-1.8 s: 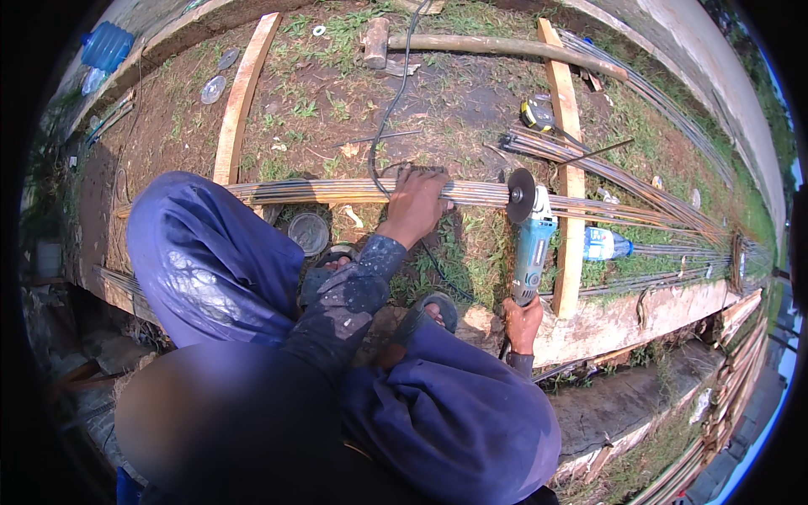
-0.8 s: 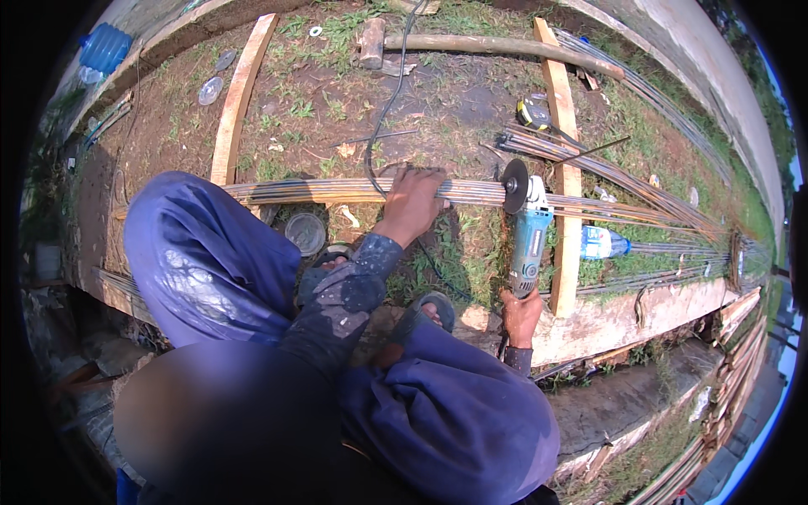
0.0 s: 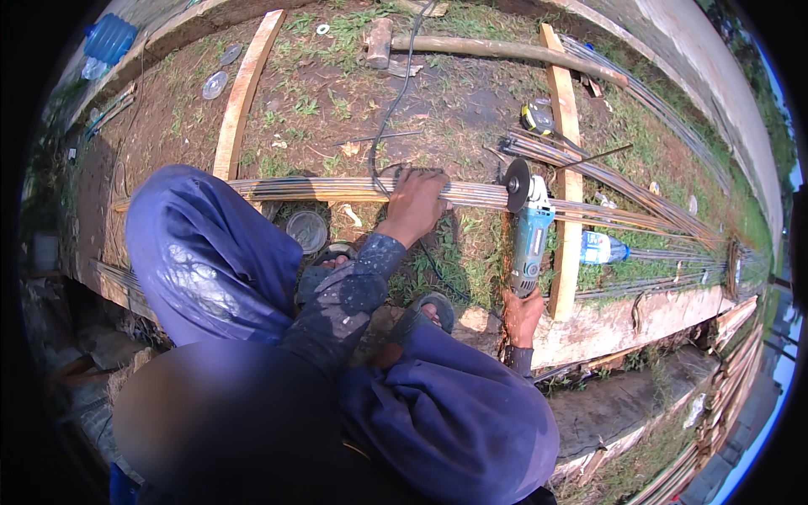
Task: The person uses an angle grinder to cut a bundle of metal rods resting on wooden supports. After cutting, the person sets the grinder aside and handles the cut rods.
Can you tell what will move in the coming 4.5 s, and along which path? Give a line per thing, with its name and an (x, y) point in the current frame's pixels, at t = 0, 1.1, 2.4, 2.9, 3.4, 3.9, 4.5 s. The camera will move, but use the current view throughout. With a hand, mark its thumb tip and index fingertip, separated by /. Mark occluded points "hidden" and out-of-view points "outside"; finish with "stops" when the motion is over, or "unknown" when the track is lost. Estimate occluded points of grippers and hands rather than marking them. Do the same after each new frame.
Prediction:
teal angle grinder: (530, 237) (531, 257) stops
right hand: (507, 292)/(517, 288) (505, 309)/(516, 304) (504, 311)/(513, 307) (504, 309)/(514, 304) (505, 306)/(514, 300) (505, 299)/(514, 296) (505, 306)/(513, 301)

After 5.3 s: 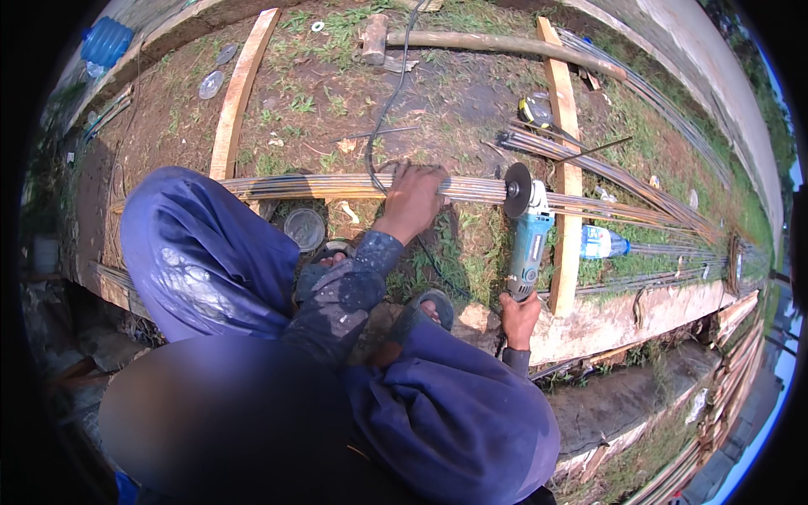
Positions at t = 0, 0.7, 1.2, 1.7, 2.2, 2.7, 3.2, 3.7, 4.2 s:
left hand: (445, 199)/(445, 171) (446, 199)/(444, 171) (447, 200)/(443, 172) (447, 201)/(443, 171) (442, 196)/(451, 177) (442, 198)/(446, 186) (440, 199)/(443, 189) (439, 196)/(444, 188) (438, 192)/(444, 179)

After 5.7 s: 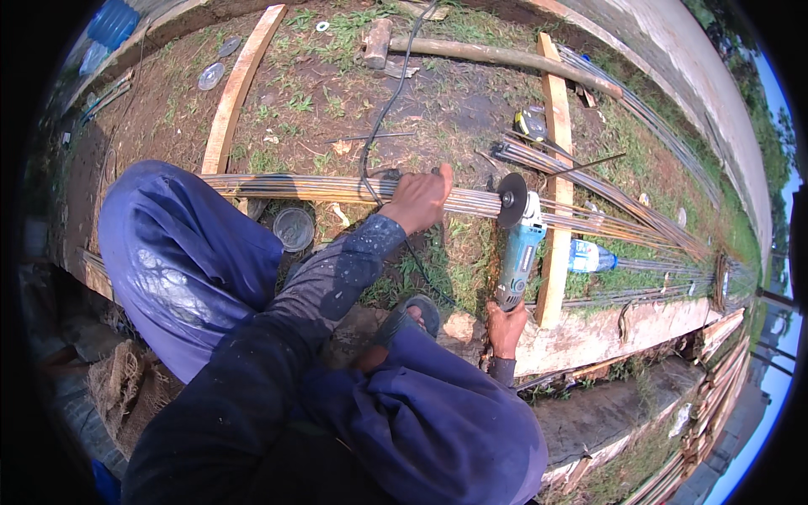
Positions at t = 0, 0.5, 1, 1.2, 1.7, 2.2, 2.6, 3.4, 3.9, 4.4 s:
teal angle grinder: (520, 252) (518, 264) (516, 268) (519, 259) (520, 259) (520, 248) (519, 259) (521, 256) (517, 266) (517, 269)

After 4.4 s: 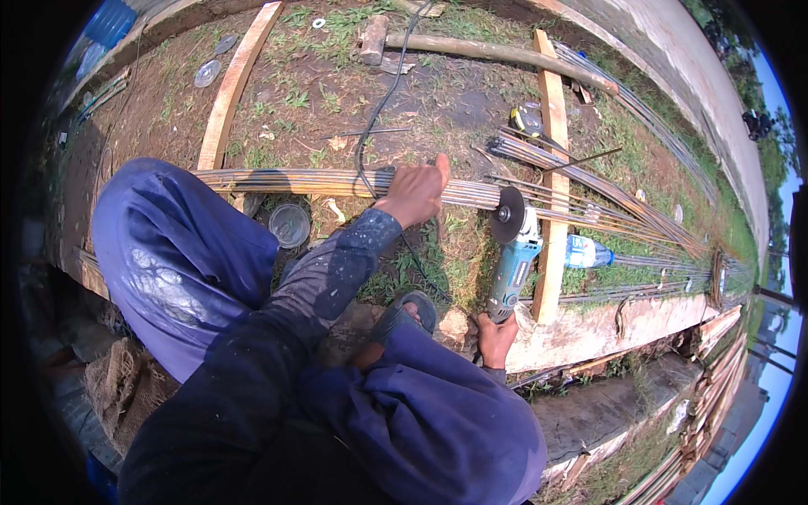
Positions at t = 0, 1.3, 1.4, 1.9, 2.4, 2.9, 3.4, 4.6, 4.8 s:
teal angle grinder: (514, 265) (515, 258) (515, 257) (512, 265) (514, 257) (518, 250) (516, 253) (577, 284) (582, 299)
bundle of metal rods: (341, 182) (342, 184) (342, 184) (341, 178) (341, 179) (342, 180) (342, 179) (362, 169) (371, 172)
left hand: (426, 189)/(432, 172) (421, 191)/(433, 167) (421, 191)/(433, 166) (427, 188)/(433, 166) (422, 185)/(434, 170) (423, 187)/(435, 162) (428, 191)/(436, 163) (467, 192)/(472, 152) (471, 196)/(475, 164)
right hand: (483, 313)/(492, 309) (483, 309)/(493, 303) (482, 308)/(493, 302) (483, 313)/(492, 308) (483, 305)/(492, 301) (485, 301)/(495, 294) (484, 303)/(493, 298) (526, 303)/(528, 305) (533, 314)/(533, 316)

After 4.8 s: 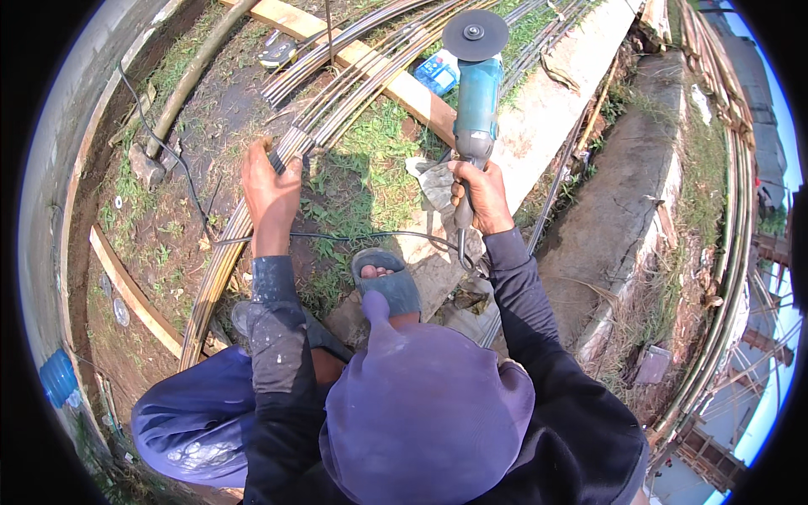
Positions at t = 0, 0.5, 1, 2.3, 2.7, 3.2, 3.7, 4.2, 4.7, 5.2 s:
teal angle grinder: (477, 104) (479, 113) (422, 140) hidden hidden (72, 303) (65, 299) (88, 348) (111, 255) (127, 233)
bundle of metal rods: (237, 231) (237, 233) (208, 300) stops
black power cord: (208, 227) (208, 227) (208, 227) (165, 184) (208, 223) (330, 242) (55, 190) (147, 254) (153, 235) (159, 222)
left hand: (293, 159)/(267, 139) (308, 153)/(289, 146) (437, 177)/(438, 184) unknown
right hand: (452, 164)/(457, 164) (456, 174)/(462, 176) (414, 221)/(412, 211) (167, 196)/(190, 181) (205, 234)/(223, 214) (328, 261)/(338, 246) (46, 238)/(54, 217) (155, 188)/(137, 184) (243, 185)/(235, 175) (368, 238)/(361, 229)

